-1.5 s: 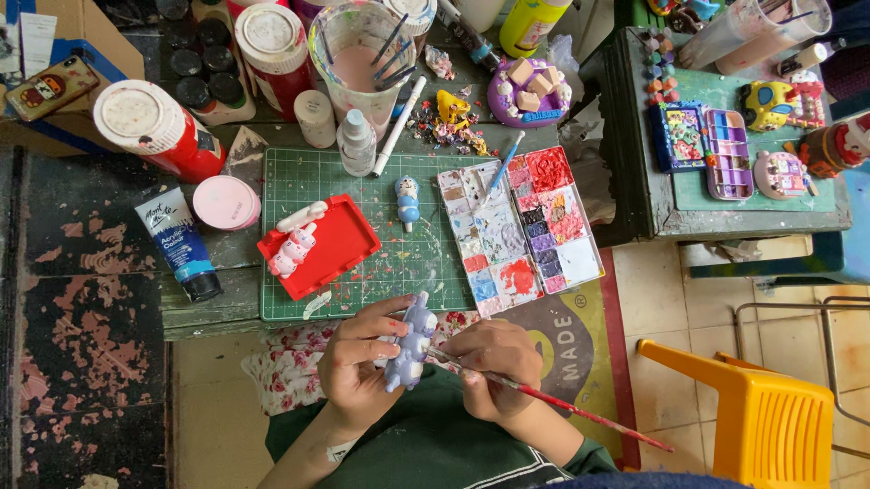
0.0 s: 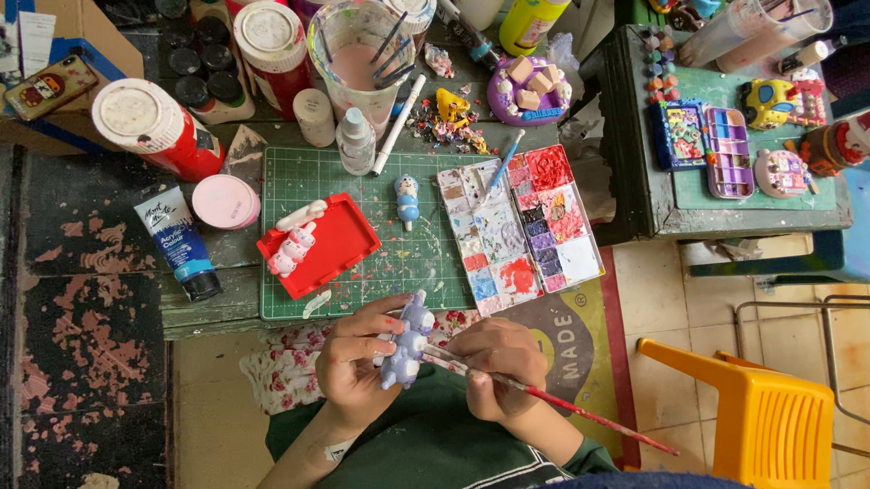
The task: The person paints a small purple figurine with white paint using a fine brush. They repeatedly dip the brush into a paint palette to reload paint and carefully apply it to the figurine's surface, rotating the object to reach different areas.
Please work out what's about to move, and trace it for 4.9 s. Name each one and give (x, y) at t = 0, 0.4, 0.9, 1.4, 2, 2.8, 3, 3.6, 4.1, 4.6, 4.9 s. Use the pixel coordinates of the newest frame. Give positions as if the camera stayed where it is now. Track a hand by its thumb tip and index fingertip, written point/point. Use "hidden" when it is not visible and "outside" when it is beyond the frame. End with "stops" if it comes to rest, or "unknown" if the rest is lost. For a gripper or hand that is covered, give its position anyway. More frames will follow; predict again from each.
small purple figurine: (406, 342) (407, 341) (366, 294) (370, 294) (398, 312) (411, 324) stops
red-handled fine paintbrush: (549, 398) (547, 382) (547, 252) (532, 239) (541, 304) (554, 309) (557, 311) (555, 310) (557, 314) stops
left hand: (425, 354)/(383, 343) (415, 352)/(383, 342) (378, 326)/(369, 297) (377, 325)/(375, 289) (374, 329)/(413, 294) (393, 339)/(425, 308) stops
right hand: (470, 365)/(479, 355) (479, 353)/(489, 345) (497, 246)/(496, 247) (481, 245)/(488, 245) (489, 316)/(491, 310) (473, 318)/(477, 315) stops

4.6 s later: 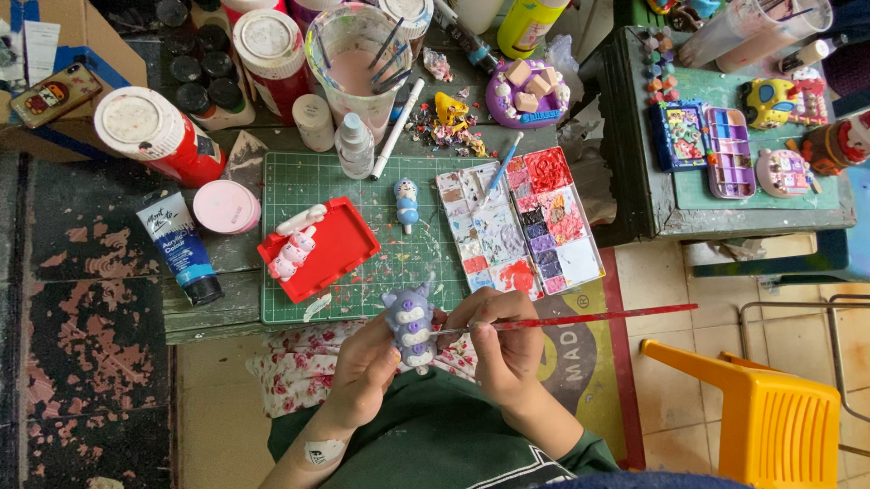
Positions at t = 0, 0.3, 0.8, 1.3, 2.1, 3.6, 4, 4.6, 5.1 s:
small purple figurine: (412, 326) (412, 326) (413, 325) (412, 321) (415, 323) (410, 320) (410, 313) (411, 314) (341, 271)
red-handled fine paintbrush: (561, 319) (562, 320) (574, 315) (567, 317) (558, 326) (553, 385) (553, 389) (553, 394) (566, 189)
left hand: (399, 344)/(427, 310) (397, 343)/(428, 312) (400, 343)/(423, 303) (404, 346)/(424, 309) (407, 349)/(429, 311) (416, 349)/(404, 290) (412, 346)/(415, 301) (415, 346)/(410, 292) (342, 295)/(340, 257)
right hand: (477, 325)/(481, 319) (476, 323)/(479, 318) (508, 314)/(506, 309) (512, 321)/(510, 316) (484, 326)/(487, 321) (485, 359)/(503, 355) (485, 360)/(507, 354) (485, 353)/(506, 349) (503, 167)/(489, 163)

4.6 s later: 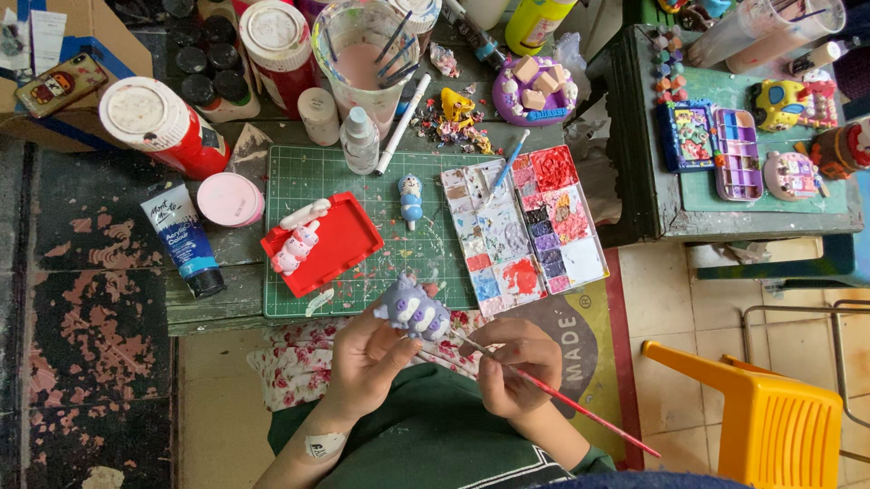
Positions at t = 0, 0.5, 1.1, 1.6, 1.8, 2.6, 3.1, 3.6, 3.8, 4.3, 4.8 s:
small purple figurine: (413, 311) (344, 266) (338, 272) (346, 271) (357, 270) (356, 273) (357, 276) (358, 274) (368, 277) (410, 308) (412, 308)
red-handled fine paintbrush: (555, 394) (572, 188) outside (582, 188) (557, 252) (534, 277) (537, 276) (546, 272) (562, 267) (546, 338) (555, 359)
left hand: (417, 342)/(413, 289) (344, 290)/(343, 252) (337, 299)/(338, 265) (343, 294)/(345, 260) (357, 297)/(361, 263) (355, 300)/(357, 266) (358, 302)/(356, 265) (358, 302)/(357, 265) (366, 302)/(371, 267) (402, 334)/(415, 291) (409, 339)/(416, 291)
right hand: (487, 351)/(508, 347) (509, 165)/(494, 160) (365, 33)/(382, 21) (560, 169)/(570, 173) (536, 244)/(546, 239) (509, 277)/(505, 269) (515, 274)/(511, 264) (521, 266)/(521, 259) (536, 262)/(544, 254) (500, 333)/(501, 325) (493, 340)/(490, 334)

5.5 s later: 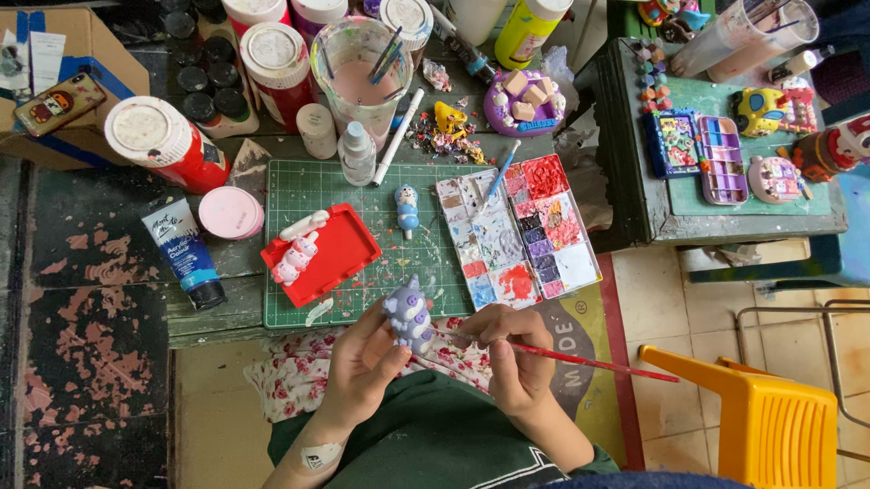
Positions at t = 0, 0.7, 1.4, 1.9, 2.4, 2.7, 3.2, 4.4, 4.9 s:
red-handled fine paintbrush: (555, 355) (552, 372) (550, 364) (544, 363) (549, 367) (550, 376) (550, 380) (551, 370) (543, 378)
left hand: (406, 346)/(411, 297) (409, 351)/(411, 300) (394, 344)/(404, 295) (389, 343)/(414, 310) stops
right hand: (496, 335)/(491, 332) (486, 349)/(486, 342) (489, 346)/(487, 338) (479, 342)/(479, 338) (485, 343)/(484, 338) (480, 350)/(481, 346) (480, 353)/(480, 349) (485, 350)/(486, 342) (476, 357)/(480, 350)

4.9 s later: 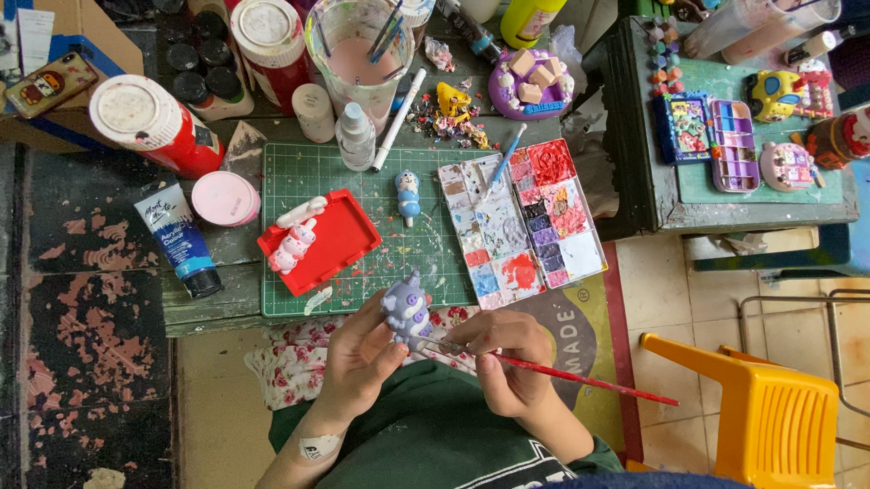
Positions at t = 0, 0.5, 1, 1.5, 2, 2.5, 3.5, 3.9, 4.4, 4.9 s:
small purple figurine: (406, 311) (408, 312) (410, 312) (407, 311) (405, 313) (405, 314) (404, 314) (405, 313) (384, 297) (387, 303)
red-handled fine paintbrush: (546, 369) (548, 368) (553, 361) (562, 355) (556, 361) (561, 356) (556, 360) (564, 361) (537, 248) (524, 255)
left hand: (405, 342)/(414, 300) (405, 344)/(412, 298) (410, 345)/(416, 296) (404, 340)/(414, 295) (398, 339)/(415, 299) (398, 339)/(417, 309) (397, 339)/(413, 301) (399, 338)/(415, 300) (375, 322)/(393, 283) (388, 332)/(392, 286)
right hand: (478, 348)/(482, 341) (481, 348)/(484, 340) (485, 340)/(486, 333) (498, 333)/(499, 323) (487, 343)/(487, 336) (496, 336)/(496, 328) (485, 334)/(488, 325) (494, 336)/(497, 328) (493, 248)/(501, 244) (482, 256)/(491, 248)

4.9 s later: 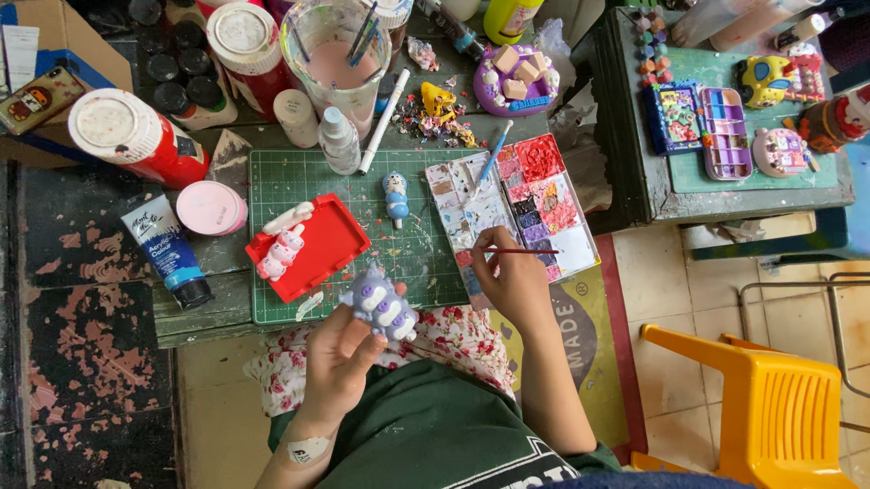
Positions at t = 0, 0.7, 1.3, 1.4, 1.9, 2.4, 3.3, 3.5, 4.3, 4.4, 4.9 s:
small purple figurine: (381, 306) (380, 309) (380, 308) (382, 310) (386, 312) (389, 309) (398, 327) (398, 337) stops
red-handled fine paintbrush: (518, 251) (519, 265) (530, 255) (541, 257) (523, 251) (519, 255) (553, 336) (548, 385) (534, 386) stops
left hand: (382, 335)/(385, 288) (390, 340)/(373, 283) (393, 336)/(373, 279) (394, 338)/(375, 281) (399, 340)/(380, 285) (402, 338)/(384, 284) (414, 347)/(392, 303) (419, 354)/(389, 317) (424, 358)/(394, 323) stops
right hand: (476, 255)/(484, 246) (482, 262)/(482, 250) (488, 257)/(490, 248) (496, 250)/(495, 242) (477, 250)/(482, 244) (476, 251)/(480, 243) (492, 321)/(503, 317) (463, 350)/(481, 353) (455, 348)/(478, 350) stops

